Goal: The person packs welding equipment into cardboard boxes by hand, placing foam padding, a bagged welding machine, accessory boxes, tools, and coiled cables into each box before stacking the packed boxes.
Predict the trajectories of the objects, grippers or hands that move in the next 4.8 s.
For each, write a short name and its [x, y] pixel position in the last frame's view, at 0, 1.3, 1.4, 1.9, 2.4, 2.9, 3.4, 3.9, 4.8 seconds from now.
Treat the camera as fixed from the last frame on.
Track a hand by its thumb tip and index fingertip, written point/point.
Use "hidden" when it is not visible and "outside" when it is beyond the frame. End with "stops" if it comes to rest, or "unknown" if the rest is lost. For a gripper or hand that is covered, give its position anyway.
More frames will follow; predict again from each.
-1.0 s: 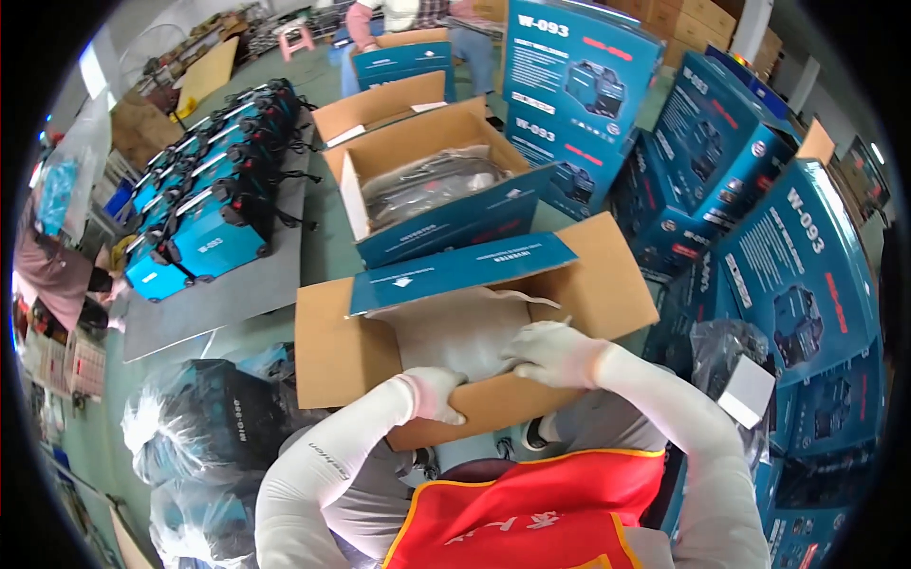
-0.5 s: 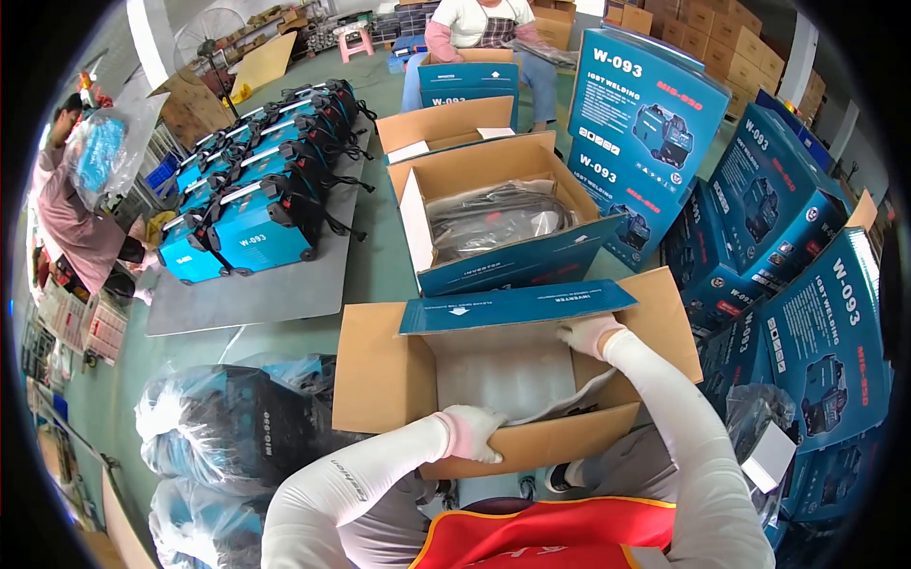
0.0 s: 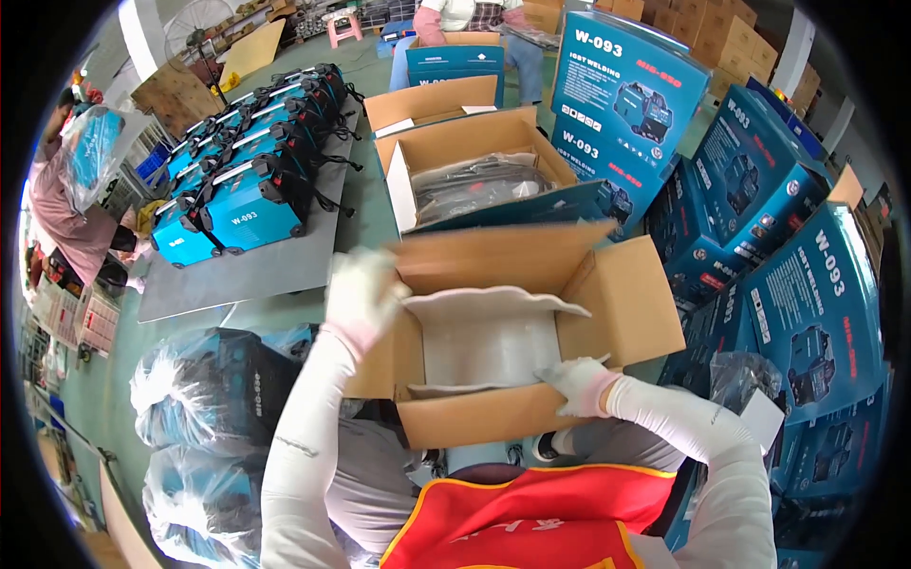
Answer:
open teal cardboard box with foam lining: [495, 339] [630, 294] [630, 289] [632, 292] [624, 296] [617, 291] [623, 290] [532, 261] [461, 267]
white foam padding sheet: [487, 341] [641, 294] [639, 293] [643, 297] [638, 303] [626, 296] [632, 291] [552, 226] [456, 267]
left hand: [392, 301]/[382, 274] [416, 315]/[408, 308] [384, 309]/[381, 299] [375, 327]/[376, 309] [380, 321]/[377, 310] [272, 555]/outside unknown
right hand: [553, 407]/[540, 378] [622, 364]/[632, 338] [618, 368]/[633, 339] [622, 384]/[635, 352] [624, 384]/[632, 358] [614, 378]/[622, 347] [612, 370]/[625, 347] [475, 248]/[489, 240] [521, 316]/[488, 259]

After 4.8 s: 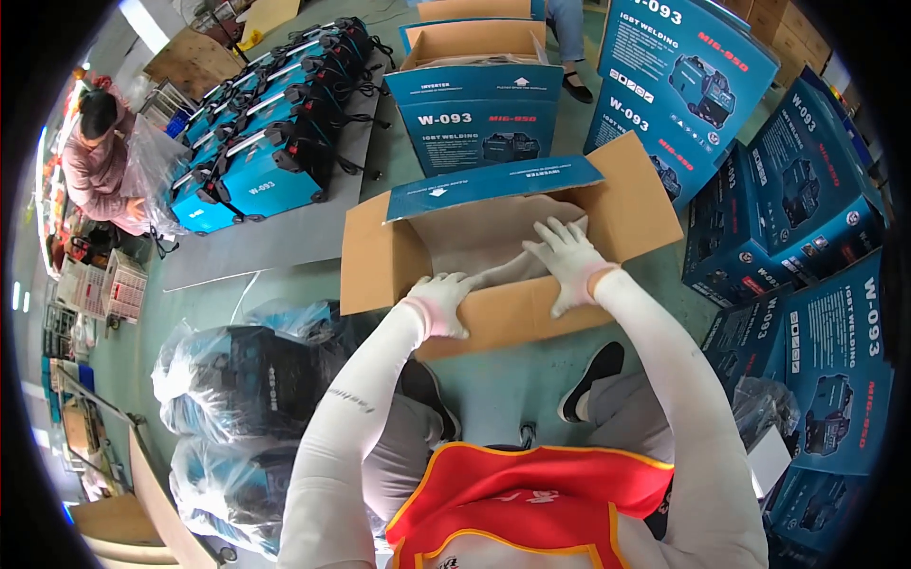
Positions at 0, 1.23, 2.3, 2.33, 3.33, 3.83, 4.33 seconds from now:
open teal cardboard box with foam lining: [501, 249] [510, 270] [496, 265] [497, 267] [502, 260] [496, 260] [505, 271]
white foam padding sheet: [495, 249] [502, 279] [488, 272] [489, 274] [500, 269] [497, 269] [503, 279]
left hand: [465, 335]/[476, 279] [496, 356]/[505, 316] [494, 358]/[506, 332] [494, 358]/[506, 332] [500, 366]/[507, 337] [501, 362]/[501, 332] [505, 377]/[511, 344]
right hand: [558, 308]/[531, 243] [561, 304]/[568, 294] [542, 214]/[524, 165] [541, 211]/[524, 165] [546, 264]/[545, 250] [560, 237]/[560, 225] [578, 262]/[574, 239]

